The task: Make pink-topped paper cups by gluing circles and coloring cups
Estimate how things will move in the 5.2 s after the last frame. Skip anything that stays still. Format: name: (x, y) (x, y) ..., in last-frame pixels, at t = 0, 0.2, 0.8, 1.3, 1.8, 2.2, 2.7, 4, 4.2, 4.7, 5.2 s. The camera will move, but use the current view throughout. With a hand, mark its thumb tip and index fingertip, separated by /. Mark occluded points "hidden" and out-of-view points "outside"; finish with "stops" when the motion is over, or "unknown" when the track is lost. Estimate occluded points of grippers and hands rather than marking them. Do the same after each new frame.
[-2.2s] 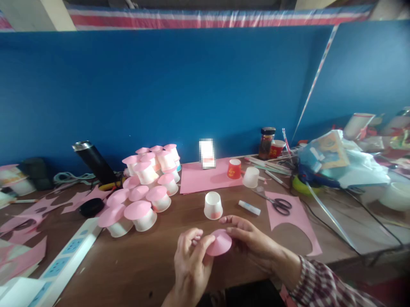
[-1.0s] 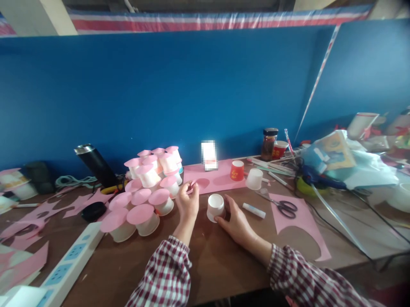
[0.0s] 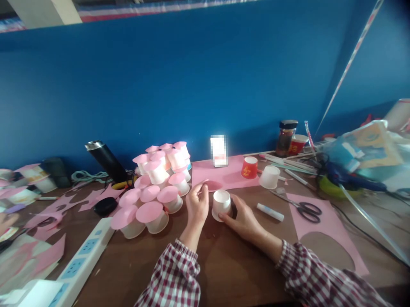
pink paper cone top: (205, 183) (211, 182) (230, 208) (221, 194) (223, 200) stops
white paper cup with orange patch: (222, 206) (221, 206) (223, 212) (225, 220) stops
left hand: (207, 184)/(210, 181) (207, 185)/(209, 180) (225, 216)/(228, 200) (221, 183)/(212, 182) (220, 189)/(215, 190) (222, 192)/(213, 190) (223, 194)/(215, 195) (219, 198)/(219, 200) (219, 198)/(220, 200) (223, 202)/(219, 200) (223, 201)/(220, 200)
right hand: (223, 215)/(224, 196) (221, 216)/(223, 194) (242, 202)/(239, 198) (227, 185)/(227, 184) (229, 193)/(231, 192) (227, 186)/(226, 187) (225, 188)/(230, 193) (225, 200)/(226, 196) stops

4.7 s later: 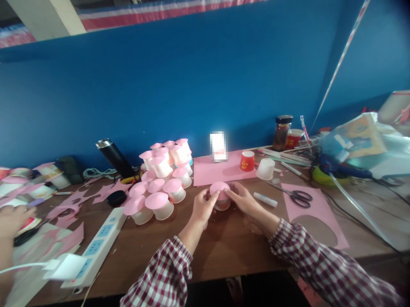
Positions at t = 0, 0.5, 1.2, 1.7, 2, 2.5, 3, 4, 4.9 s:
pink paper cone top: (220, 189) (219, 190) (220, 189) (219, 189) (218, 191) (218, 193) (214, 192) (212, 190) (202, 186)
white paper cup with orange patch: (222, 203) (222, 203) (222, 203) (221, 203) (220, 204) (218, 206) (214, 205) (211, 202) (209, 197)
left hand: (221, 190)/(218, 190) (221, 189)/(218, 190) (218, 189)/(217, 190) (216, 189)/(216, 189) (208, 194)/(207, 189) (221, 207)/(210, 193) (216, 205)/(209, 193) (215, 202)/(207, 191) (206, 199)/(200, 191)
right hand: (224, 188)/(224, 186) (225, 187)/(223, 186) (224, 188)/(224, 186) (227, 186)/(224, 185) (230, 186)/(225, 186) (229, 188)/(225, 189) (227, 191)/(224, 190) (219, 201)/(220, 188) (218, 202)/(218, 193)

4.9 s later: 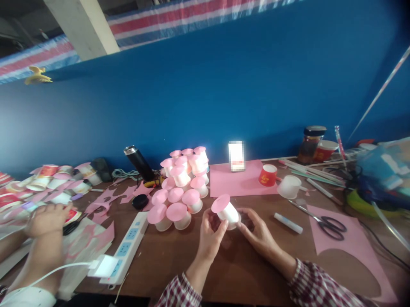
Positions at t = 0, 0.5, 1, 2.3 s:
white paper cup with orange patch: (229, 216) (225, 211) (222, 209) (223, 216)
right hand: (238, 222)/(237, 211) (237, 228)/(235, 213) (236, 233)/(228, 215) (237, 229)/(235, 214)

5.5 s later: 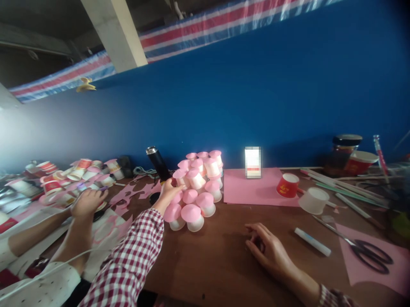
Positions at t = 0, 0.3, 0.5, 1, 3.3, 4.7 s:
white glue stick: (313, 242) (313, 242) (313, 242) (313, 242) hidden (277, 218)
right hand: (251, 241)/(246, 227) (251, 242)/(245, 228) (251, 242)/(245, 228) (263, 225)/(259, 215) unknown

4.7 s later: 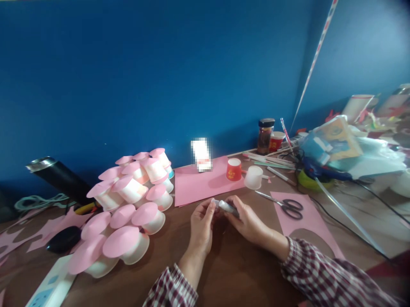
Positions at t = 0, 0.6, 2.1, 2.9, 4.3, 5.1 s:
white glue stick: (225, 206) (225, 209) (266, 166) hidden hidden hidden
red paper cup with gold print: (234, 169) (234, 169) (234, 169) (233, 168) (208, 198) hidden
left hand: (215, 203)/(215, 201) (218, 206)/(217, 204) (222, 206)/(225, 207) (223, 206)/(225, 207) (201, 199)/(210, 198) (206, 200)/(215, 200)
right hand: (227, 213)/(226, 207) (227, 214)/(223, 210) (266, 167)/(263, 165) (235, 170)/(234, 157) (228, 218)/(217, 215) unknown

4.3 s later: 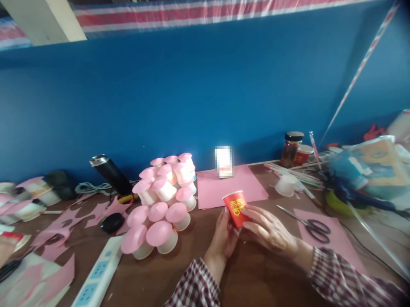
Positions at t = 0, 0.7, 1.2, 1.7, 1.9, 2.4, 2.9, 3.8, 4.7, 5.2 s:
red paper cup with gold print: (236, 208) hidden hidden (269, 174) stops
plain white paper cup: (286, 185) hidden hidden (284, 183) (285, 179) (256, 226) (238, 216) (237, 216) (240, 217) (255, 218)
black-handled scissors: (310, 227) (310, 227) (310, 227) (310, 227) (310, 227) (310, 227) (310, 227) (309, 225) (316, 219) (315, 213)
left hand: (228, 208)/(235, 207) (232, 209)/(238, 209) (234, 210)/(239, 208) (236, 211)/(239, 208) (237, 210)/(240, 208) (262, 239)/(249, 213) (226, 207)/(242, 211) (225, 207)/(239, 209) (227, 208)/(240, 209) (249, 222)/(242, 208)

